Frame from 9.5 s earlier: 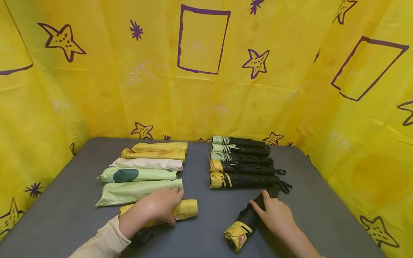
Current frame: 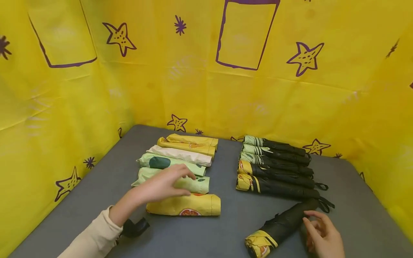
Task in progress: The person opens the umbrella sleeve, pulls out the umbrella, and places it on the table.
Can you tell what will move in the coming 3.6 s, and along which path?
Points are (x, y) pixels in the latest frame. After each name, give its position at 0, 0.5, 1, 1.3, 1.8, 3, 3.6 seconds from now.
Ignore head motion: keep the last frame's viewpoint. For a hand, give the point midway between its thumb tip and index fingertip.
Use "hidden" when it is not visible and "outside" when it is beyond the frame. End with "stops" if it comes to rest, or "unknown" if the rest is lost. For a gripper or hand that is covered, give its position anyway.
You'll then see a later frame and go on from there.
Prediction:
yellow sleeve with orange-slice print: (184, 206) (182, 204) (209, 215) (217, 223) (216, 244) (216, 255) (215, 234)
black umbrella with yellow patterned tip: (284, 226) (277, 229) (287, 199) (297, 171) (283, 182) (281, 180) (274, 176)
left hand: (188, 187) (198, 209) (226, 201) (233, 228) (236, 245) (251, 235) (249, 212)
right hand: (301, 214) (288, 206) unknown

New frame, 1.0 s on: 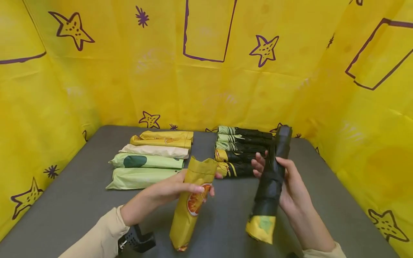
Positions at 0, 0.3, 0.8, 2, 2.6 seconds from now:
yellow sleeve with orange-slice print: (192, 203) (200, 208) (201, 227) (203, 236) (200, 218)
black umbrella with yellow patterned tip: (260, 176) (266, 149) (255, 160) (253, 157) (248, 157)
left hand: (208, 187) (215, 209) (219, 224) (233, 212) (228, 192)

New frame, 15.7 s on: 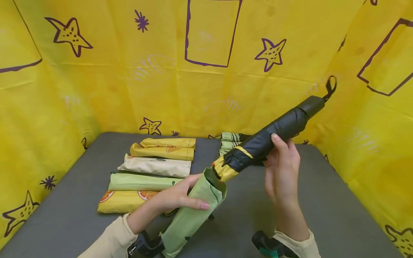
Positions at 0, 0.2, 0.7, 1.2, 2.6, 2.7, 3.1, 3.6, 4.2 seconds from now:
green sleeve with dark leaf print: (194, 214) (190, 219) (191, 221) (198, 227) (153, 171) stops
black umbrella with yellow striped tip: (268, 140) (250, 149) (260, 141) (234, 164) (195, 176) (196, 176) (196, 176) (196, 176) hidden
cream umbrella sleeve: (156, 166) (156, 166) (156, 166) (156, 166) (156, 166) (158, 162) (160, 161) (179, 153) (213, 177)
black umbrella with green striped tip: (227, 153) (227, 153) (227, 153) (227, 153) (227, 153) (251, 158) (253, 161) (239, 183) (286, 143)
left hand: (212, 199) (212, 204) (218, 193) (220, 192) (173, 172) (172, 166) (170, 164) (183, 139) (212, 187)
right hand: (273, 130) (257, 136) (254, 134) (222, 150) (229, 158) (232, 158) (234, 161) (246, 163) (284, 122)

